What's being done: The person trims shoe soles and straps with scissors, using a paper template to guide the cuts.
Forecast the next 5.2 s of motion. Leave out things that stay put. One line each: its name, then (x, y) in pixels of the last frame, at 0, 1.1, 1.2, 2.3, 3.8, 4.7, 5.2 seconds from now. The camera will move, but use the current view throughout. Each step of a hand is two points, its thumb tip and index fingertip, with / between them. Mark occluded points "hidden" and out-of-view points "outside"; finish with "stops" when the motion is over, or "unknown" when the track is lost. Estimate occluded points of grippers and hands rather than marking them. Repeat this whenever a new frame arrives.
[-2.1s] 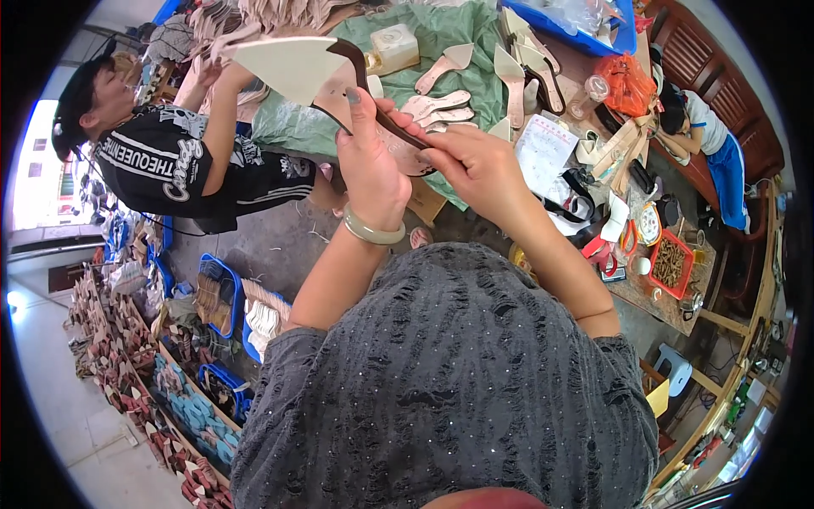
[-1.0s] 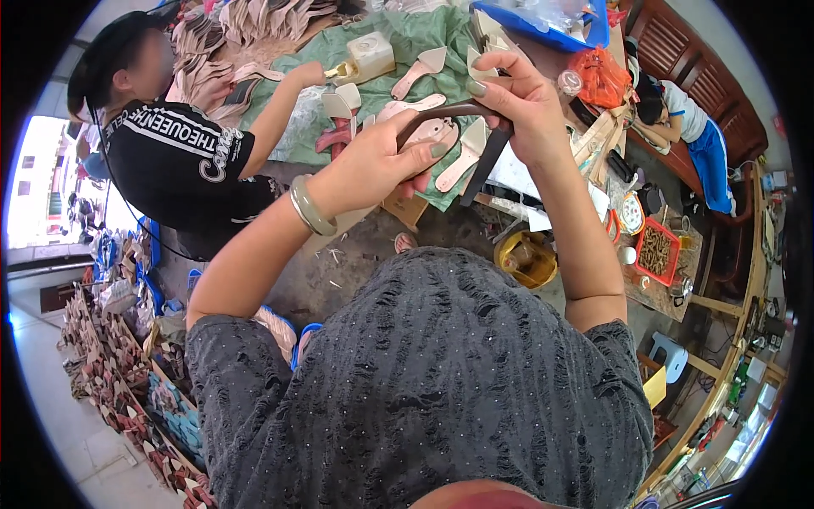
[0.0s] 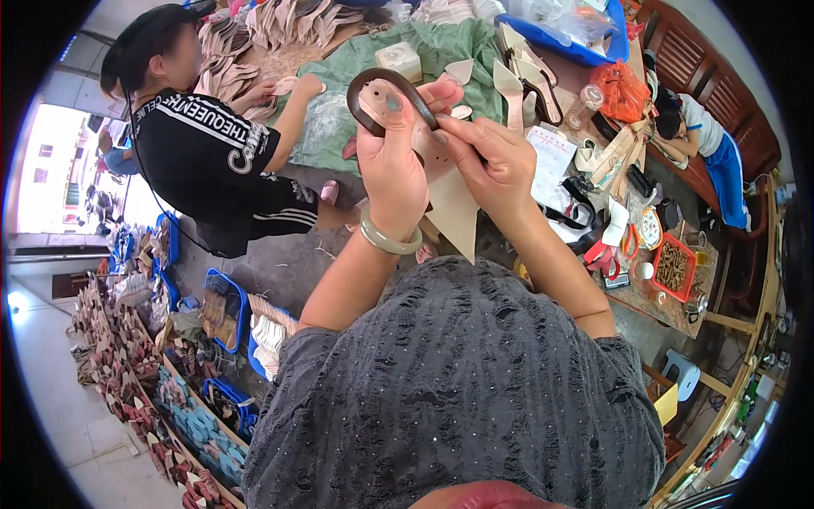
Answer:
pointed pink and cream insole with brown edging: (426, 155) (424, 150) (424, 152) (436, 161) (438, 203) (390, 187) (356, 106)
long brown edging strip: (439, 130) (452, 141) (451, 139) (454, 151) (476, 198) (418, 177) (396, 110)
left hand: (392, 98)/(426, 86) (423, 105)/(408, 77) (422, 115)/(410, 87) (270, 90)/(256, 82) (449, 188)/(459, 187) (387, 169)/(396, 166) (358, 90)/(375, 94)
right hand: (441, 140)/(440, 122) (447, 141)/(443, 134) (447, 142)/(443, 135) (451, 157)/(448, 152) (484, 196)/(476, 196) (431, 178)/(424, 177) (391, 100)/(396, 117)

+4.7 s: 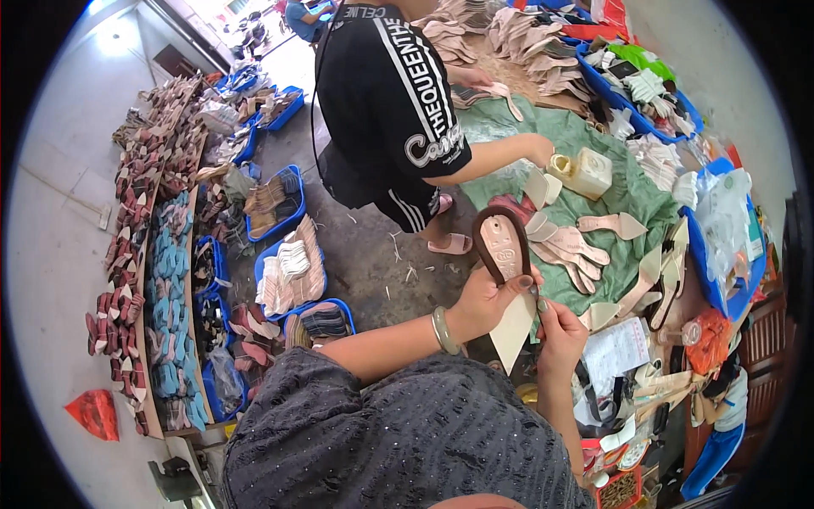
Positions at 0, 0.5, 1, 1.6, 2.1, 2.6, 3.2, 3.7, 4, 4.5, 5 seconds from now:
pointed pink and cream insole with brown edging: (511, 286) (545, 191) (534, 231) (536, 257) (512, 251) (495, 238) (548, 259) (549, 254) (559, 274) (563, 283) (549, 260)
long brown edging strip: (538, 300) (572, 228) (544, 245) (548, 268) (536, 261) (568, 291) (610, 275) (609, 278) (613, 274) stops
left hand: (526, 277)/(532, 278) (562, 184)/(569, 197) (545, 232)/(548, 231) (541, 250)/(552, 250) (507, 238)/(528, 242) (490, 231)/(519, 233) (545, 255)/(559, 247) (552, 255)/(558, 243) (552, 271)/(565, 259) (551, 272)/(563, 260) (555, 260)/(560, 248)
right hand: (544, 307)/(539, 299) (574, 214)/(563, 229) (545, 248)/(543, 256) (549, 262)/(545, 258) (545, 278)/(542, 273) (628, 346)/(625, 349) (654, 357)/(658, 354) (603, 421)/(603, 417) (587, 373)/(587, 368) (604, 343)/(606, 338) (617, 374)/(618, 377)

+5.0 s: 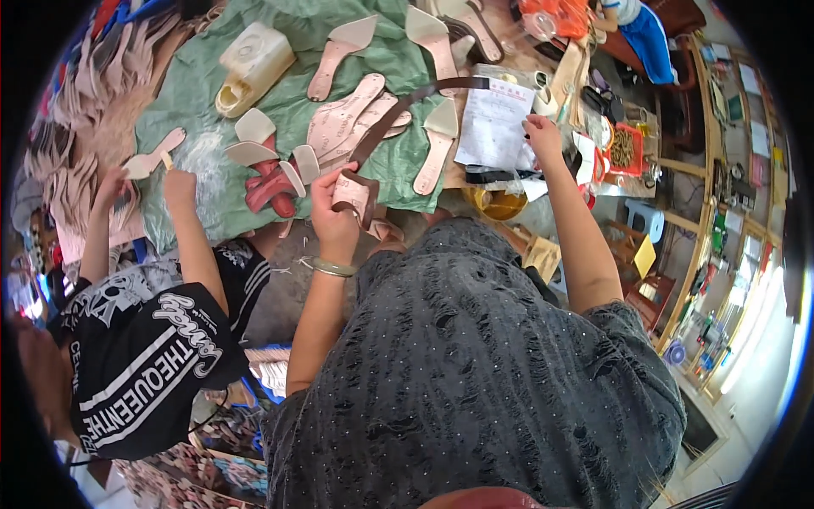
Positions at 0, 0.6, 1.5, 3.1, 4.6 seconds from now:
pointed pink and cream insole with brown edging: (354, 197) (352, 193) (376, 201) (359, 184) (320, 224)
long brown edging strip: (407, 101) (424, 100) (410, 111) (416, 111) (413, 127)
orange-handled scissors: hidden hidden hidden (439, 223) (535, 155)
left hand: (356, 188)/(343, 172) (353, 197)/(352, 168) (389, 196)/(366, 184) (346, 169)/(336, 152) (354, 211)/(341, 187)
right hand: (521, 124)/(523, 121) (545, 131)/(546, 127) (587, 168)/(598, 159) (428, 244)/(424, 193) (456, 143)/(446, 137)

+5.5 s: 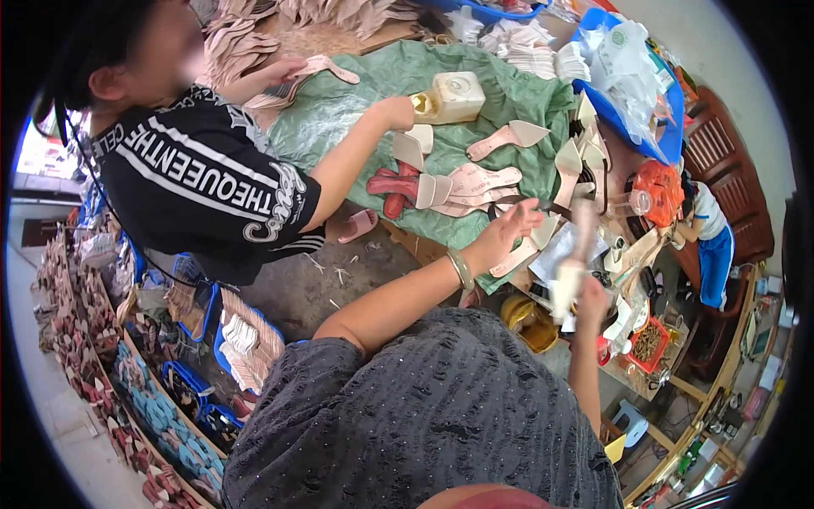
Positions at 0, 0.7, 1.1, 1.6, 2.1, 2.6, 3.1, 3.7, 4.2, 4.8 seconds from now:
pointed pink and cream insole with brown edging: (576, 255) (407, 243) (323, 143) (401, 247) (434, 265) (470, 255) (493, 251) (542, 245) (554, 259) (568, 266)
left hand: (518, 206)/(536, 207) (351, 182)/(409, 189) (241, 50)/(282, 31) (393, 179)/(431, 210) (439, 213)/(462, 252) (476, 243)/(474, 255) (505, 232)/(502, 240) (486, 258)/(484, 232) (454, 283)/(451, 271) (435, 300)/(530, 246)
right hand: (587, 281)/(581, 279) (459, 252)/(456, 256) (467, 260)/(460, 264) (477, 257)/(469, 258) (453, 225)/(444, 221) (493, 198)/(484, 201) (513, 195)/(505, 176) (591, 180)/(565, 172) (589, 198)/(566, 193) (602, 203)/(579, 199)

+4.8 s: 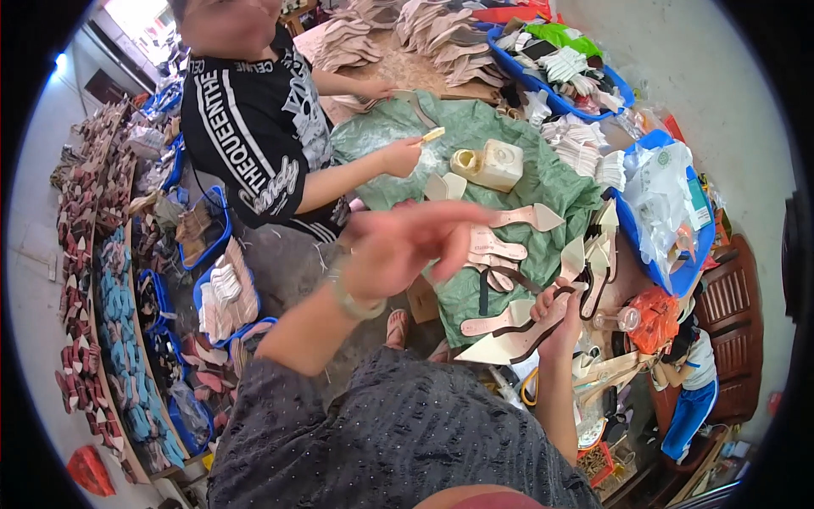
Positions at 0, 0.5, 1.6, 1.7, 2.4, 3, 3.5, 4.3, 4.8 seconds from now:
pointed pink and cream insole with brown edging: (524, 337) (522, 330) (489, 349) (489, 350) (605, 294) (595, 269) (585, 276) hidden hidden
stack of brown-edged pointed insoles: (596, 270) (596, 270) (596, 270) (596, 270) (596, 270) (596, 270) (586, 265) (619, 270) (555, 287)
left hand: (359, 259)/(456, 259) (490, 313)/(509, 334) (493, 332)/(487, 348) (494, 332)/(487, 348) (452, 295)/(456, 314) (429, 299)/(436, 315) (431, 310)/(437, 321) (516, 285)/(517, 262) (532, 280)/(538, 271)
right hand: (578, 290)/(557, 280) (585, 288)/(560, 274) (511, 372)/(516, 350) (508, 373)/(513, 350) (579, 317)/(595, 314) (585, 286)/(600, 285) (577, 282)/(580, 281) (606, 280)/(603, 265) (563, 282)/(533, 269)

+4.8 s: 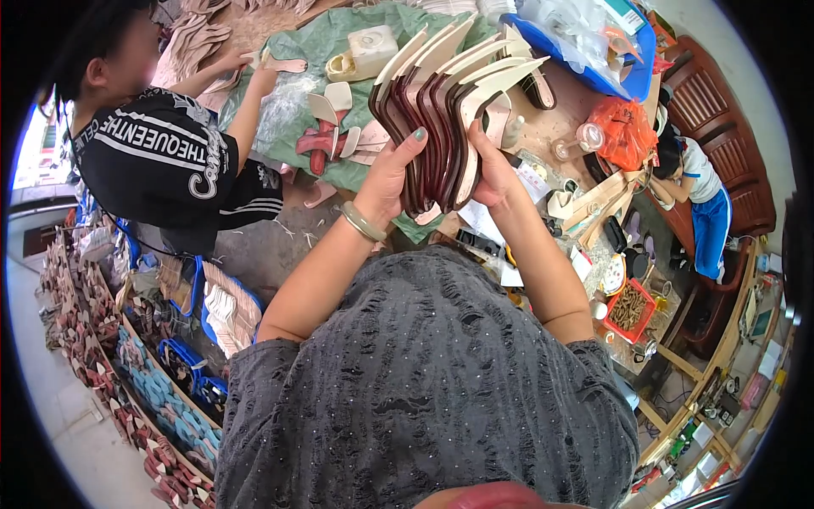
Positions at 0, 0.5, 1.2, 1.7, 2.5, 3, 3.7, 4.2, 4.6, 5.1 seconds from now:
stack of brown-edged pointed insoles: (439, 121) (409, 122) (385, 118) (375, 130) (366, 164) (386, 167) (388, 170) (397, 171) (397, 173) (398, 163)
left hand: (422, 130)/(436, 121) (398, 131)/(402, 117) (345, 112)/(371, 109) (354, 134)/(370, 125) (345, 173)/(363, 164) (366, 169)/(384, 167) (372, 168)/(389, 165) (377, 168)/(392, 160) (383, 170)/(393, 157) (369, 156)/(397, 159)
right hand: (474, 120)/(438, 123) (452, 117)/(413, 119) (430, 118)/(398, 118) (394, 139)/(392, 129) (384, 170)/(374, 169) (409, 170)/(389, 172) (419, 166)/(399, 171) (428, 168)/(409, 163) (426, 167)/(405, 167) (426, 163)/(403, 168)

